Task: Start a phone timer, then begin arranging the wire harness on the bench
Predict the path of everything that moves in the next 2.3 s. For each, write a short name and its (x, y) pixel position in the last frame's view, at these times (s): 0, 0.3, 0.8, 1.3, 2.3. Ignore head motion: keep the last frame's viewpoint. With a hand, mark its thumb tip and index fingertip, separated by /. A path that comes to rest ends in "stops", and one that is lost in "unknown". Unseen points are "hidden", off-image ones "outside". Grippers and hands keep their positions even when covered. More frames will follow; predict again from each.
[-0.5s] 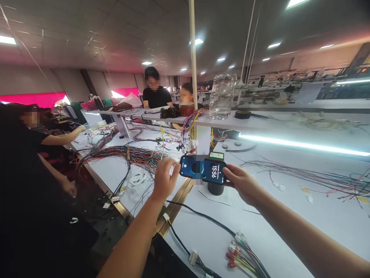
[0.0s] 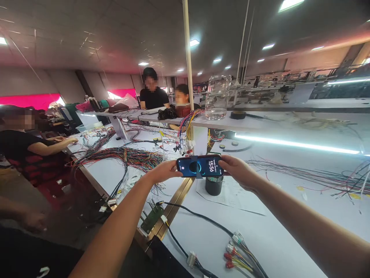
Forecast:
black smartphone: (200, 166) (209, 161) (208, 220) (200, 205) (206, 224)
left hand: (183, 174)/(183, 169) (175, 175)/(175, 162) (193, 196)/(223, 221) (180, 195)/(210, 196) (188, 211)/(219, 219)
right hand: (217, 161)/(211, 160) (224, 157)/(220, 157) (212, 185)/(204, 182) (210, 222)/(212, 200) (224, 247)/(225, 224)

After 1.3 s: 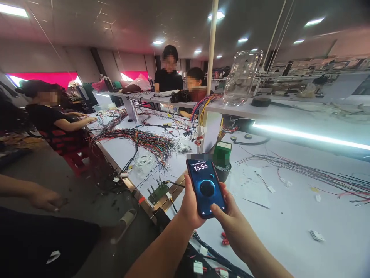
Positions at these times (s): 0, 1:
black smartphone: (206, 186) (208, 205)
left hand: (186, 175)/(217, 180) (192, 192)/(221, 202)
right hand: (214, 202)/(217, 184) (223, 226)/(226, 208)

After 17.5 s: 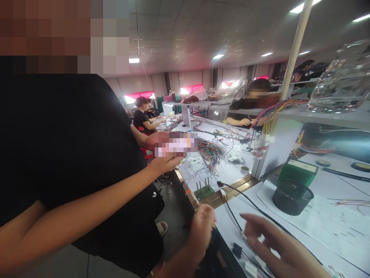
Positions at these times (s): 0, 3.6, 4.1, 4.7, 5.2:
black smartphone: (176, 145) (211, 179) (248, 208) (249, 215) (249, 216)
left hand: (214, 213)/(213, 217) (201, 192)/(195, 182) (241, 231)/(233, 214) (241, 230)/(239, 212) (238, 218)/(240, 214)
right hand: (246, 227)/(238, 209) (244, 265)/(240, 244) (264, 210)/(257, 201) (263, 212)/(256, 204) (263, 212)/(255, 204)

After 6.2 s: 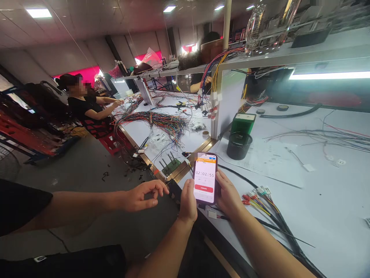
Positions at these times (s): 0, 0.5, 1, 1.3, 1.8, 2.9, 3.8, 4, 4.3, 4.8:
black smartphone: (205, 178) (204, 181) (204, 181) (206, 180) (210, 180) (209, 178) (167, 165) stops
left hand: (193, 179)/(199, 181) (192, 168)/(195, 163) (194, 160)/(196, 162) (188, 161)/(195, 163) (195, 178)/(199, 173) (190, 184)/(189, 184) (181, 191)/(182, 199) (229, 219)/(231, 224) outside (250, 239)/(261, 221)
right hand: (216, 172)/(211, 166) (214, 172)/(210, 166) (214, 173)/(209, 166) (215, 171)/(210, 166) (216, 171)/(211, 168) (218, 171)/(215, 169) outside/(311, 255) unknown

